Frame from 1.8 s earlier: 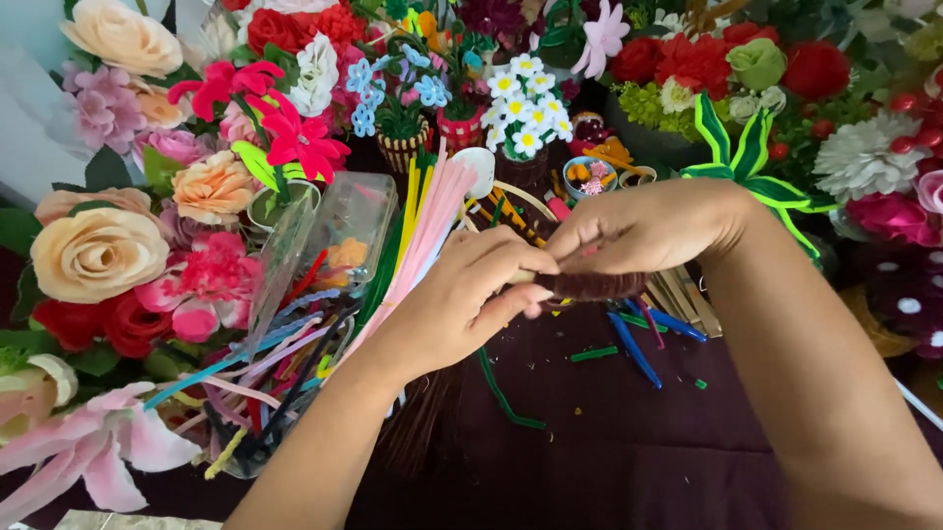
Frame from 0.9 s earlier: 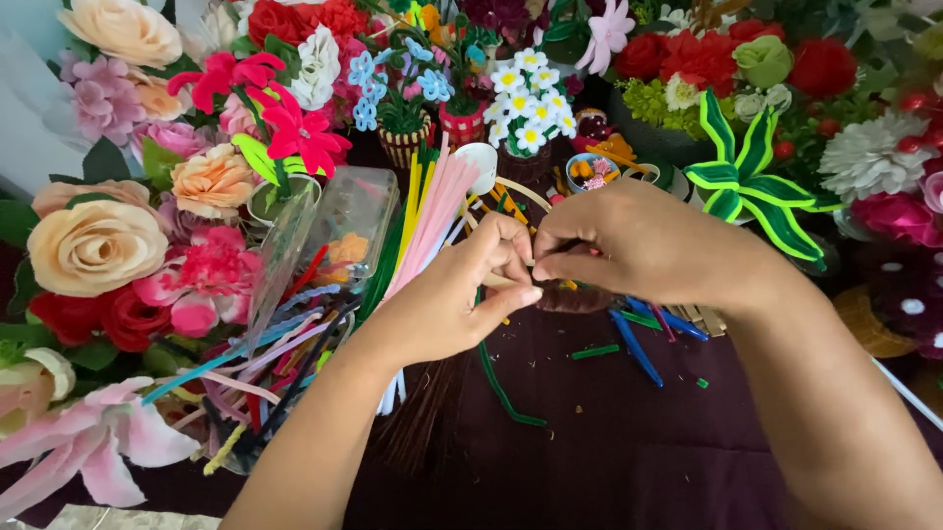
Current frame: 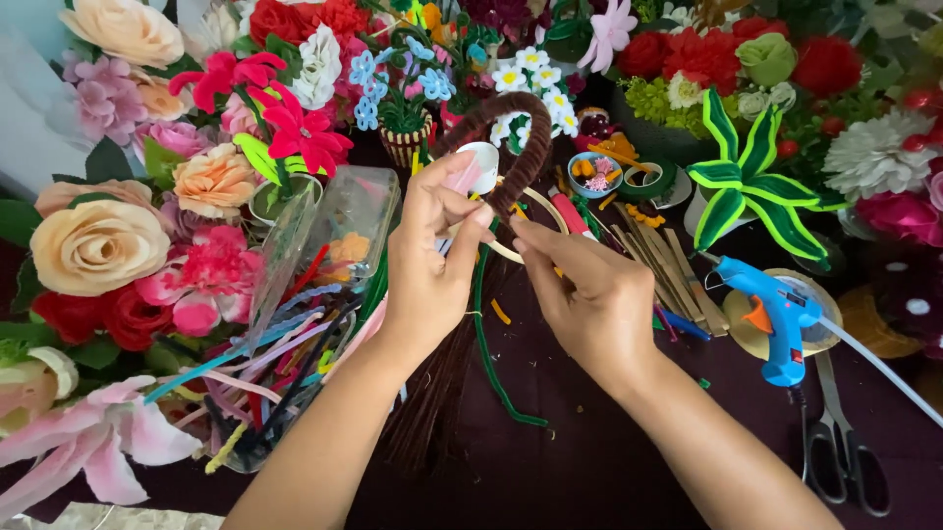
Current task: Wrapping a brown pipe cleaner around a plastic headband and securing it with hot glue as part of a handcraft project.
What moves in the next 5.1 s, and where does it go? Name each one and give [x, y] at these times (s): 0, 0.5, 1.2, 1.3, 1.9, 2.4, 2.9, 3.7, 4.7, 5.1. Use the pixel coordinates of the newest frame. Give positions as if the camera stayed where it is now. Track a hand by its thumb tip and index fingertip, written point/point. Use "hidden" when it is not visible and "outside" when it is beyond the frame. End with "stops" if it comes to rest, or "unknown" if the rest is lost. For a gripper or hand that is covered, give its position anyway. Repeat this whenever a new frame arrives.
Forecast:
headband wrapped in brown pipe cleaner: [528, 159] [531, 181] [543, 191] [535, 189] [579, 288] [567, 289] [558, 305] [523, 172] [575, 300] [572, 317]
left hand: [482, 211]/[466, 157] [499, 215]/[503, 186] [510, 229]/[508, 202] [501, 224]/[498, 196] [541, 289]/[559, 276] [513, 288]/[527, 242] [515, 304]/[525, 265] [486, 215]/[505, 226] [539, 306]/[546, 298] [532, 309]/[541, 312]
right hand: [519, 243]/[510, 237] [529, 224]/[522, 219] [518, 228]/[515, 223] [556, 209]/[547, 220] [531, 332]/[552, 322] [534, 258]/[537, 281] [535, 275]/[535, 274] [536, 232]/[525, 235] [567, 324]/[555, 319] [545, 288]/[531, 311]

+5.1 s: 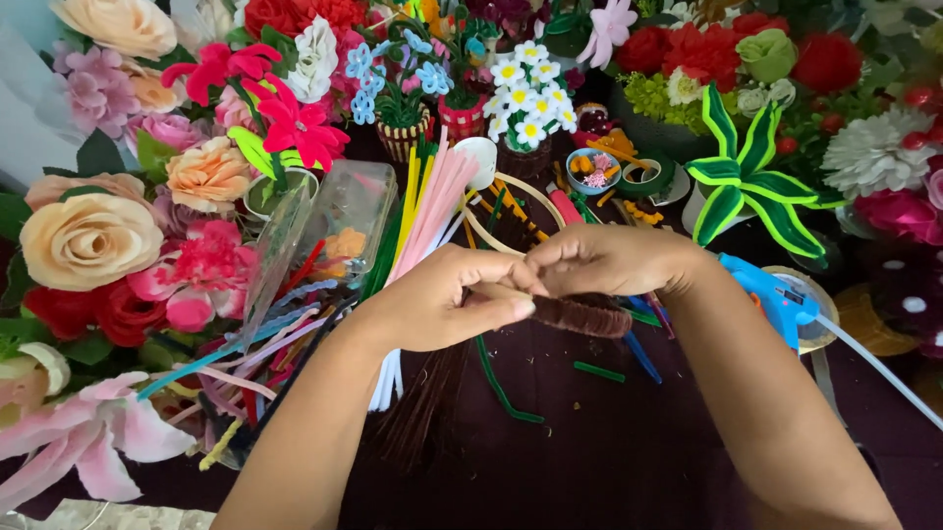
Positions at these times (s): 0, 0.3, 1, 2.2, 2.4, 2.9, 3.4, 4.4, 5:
headband wrapped in brown pipe cleaner: [569, 315] [565, 315] [541, 290] [523, 191] [551, 274] [570, 325] [564, 339] [513, 167] [556, 236]
left hand: [529, 308]/[538, 310] [516, 319]/[526, 288] [518, 299]/[536, 276] [488, 222]/[478, 222] [514, 290]/[515, 281] [527, 334]/[532, 320] [525, 343]/[507, 324] [494, 216]/[508, 223] [519, 274]/[520, 276]
right hand: [542, 286]/[528, 309] [538, 267]/[529, 271] [557, 272]/[554, 266] [533, 259]/[530, 255] [596, 194]/[585, 184] [531, 302]/[539, 333] [532, 303]/[523, 309] [522, 221]/[516, 221] [600, 185]/[591, 183]

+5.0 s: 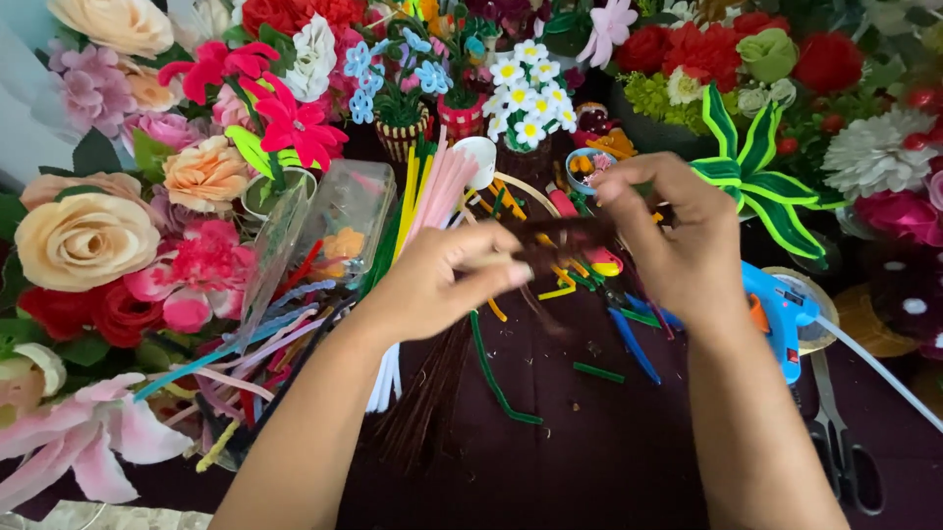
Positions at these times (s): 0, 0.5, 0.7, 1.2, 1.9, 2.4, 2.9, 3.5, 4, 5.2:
headband wrapped in brown pipe cleaner: [557, 236] [576, 340] [574, 336] [560, 309] [538, 183] [530, 204] [582, 345] [562, 308] [543, 278] [578, 313]
left hand: [520, 274]/[520, 275] [551, 337]/[549, 353] [532, 316]/[546, 299] [524, 305]/[518, 279] [491, 219]/[503, 242] [504, 230]/[503, 225] [546, 345]/[538, 341] [539, 323]/[530, 302] [515, 280]/[525, 296] [534, 322]/[543, 308]
right hand: [601, 184]/[592, 182] [532, 352]/[535, 368] [540, 306]/[526, 325] [547, 277]/[537, 268] [525, 243]/[524, 237] [517, 255]/[517, 262] [548, 370]/[532, 363] [548, 283]/[547, 294] [536, 253]/[533, 252] [585, 244]/[566, 239]

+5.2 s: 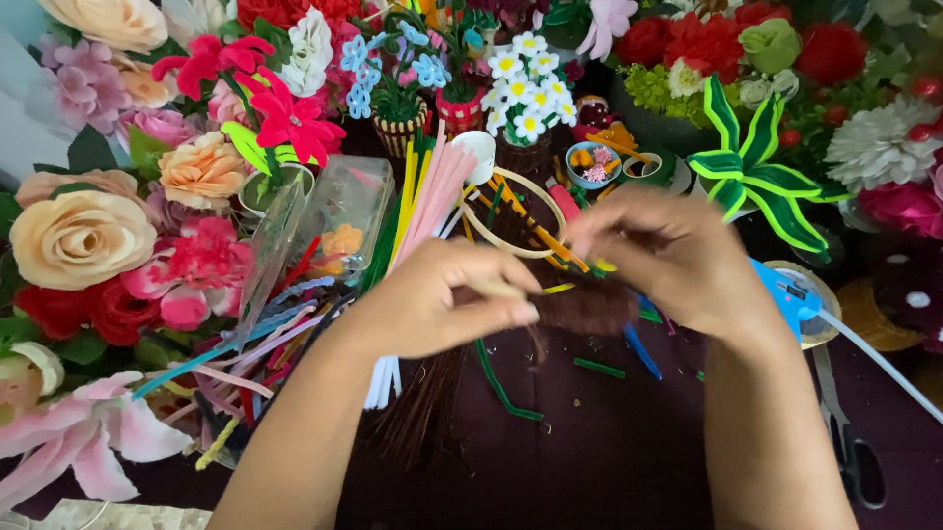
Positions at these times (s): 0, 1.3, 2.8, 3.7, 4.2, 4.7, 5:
headband wrapped in brown pipe cleaner: [578, 309] [539, 204] [583, 341] [548, 232] [544, 230] [541, 219] [540, 220]
left hand: [533, 319]/[542, 304] [502, 234]/[513, 230] [545, 342]/[559, 334] [510, 241]/[522, 247] [509, 238]/[519, 244] [506, 234]/[520, 234] [511, 237]/[524, 229]
right hand: [585, 239]/[566, 234] [536, 246]/[531, 245] [576, 327]/[531, 344] [560, 253]/[553, 209] [543, 244]/[546, 214] [557, 224]/[544, 207] [556, 226]/[549, 205]

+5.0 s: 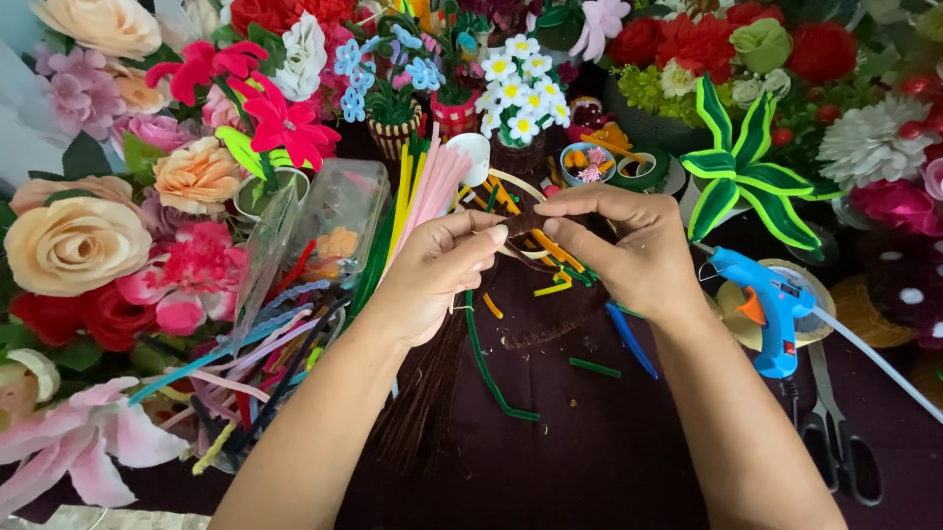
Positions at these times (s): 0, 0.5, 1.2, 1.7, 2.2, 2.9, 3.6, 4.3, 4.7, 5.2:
right hand: [549, 227]/[542, 205] [546, 222]/[541, 198] [546, 221]/[542, 203] [543, 217]/[541, 198] [548, 220]/[545, 199] [551, 223]/[547, 203] [552, 224]/[547, 205] [540, 215]/[535, 199] [553, 204]/[549, 206] [553, 201]/[545, 216]

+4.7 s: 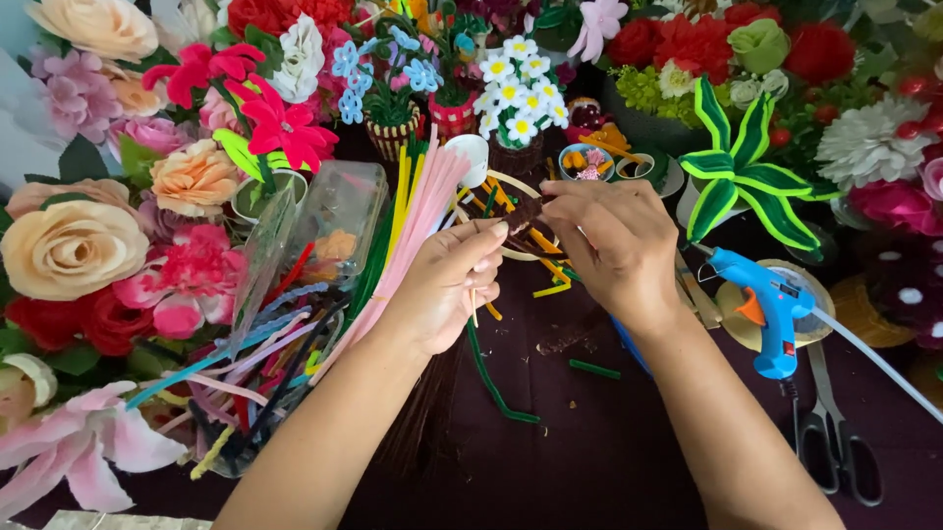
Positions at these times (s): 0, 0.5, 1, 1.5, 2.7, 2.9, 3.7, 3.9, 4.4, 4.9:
headband wrapped in brown pipe cleaner: [526, 213] [525, 216] [525, 219] [523, 221] [529, 218] [527, 220] [543, 232] [545, 246] [583, 337] [576, 328]
left hand: [505, 234]/[517, 226] [505, 236]/[515, 227] [506, 235]/[514, 227] [503, 236]/[513, 226] [504, 237]/[514, 229] [507, 237]/[514, 231] [511, 245]/[522, 238] [516, 264]/[529, 251] [549, 337]/[553, 328] [526, 332]/[544, 306]
right hand: [551, 205]/[547, 208] [551, 202]/[543, 217] [545, 207]/[543, 215] [545, 215]/[538, 202] [556, 204]/[538, 194] [546, 214]/[539, 202] [523, 261]/[527, 195] [536, 247]/[524, 230] [560, 317]/[532, 353] [549, 294]/[558, 317]

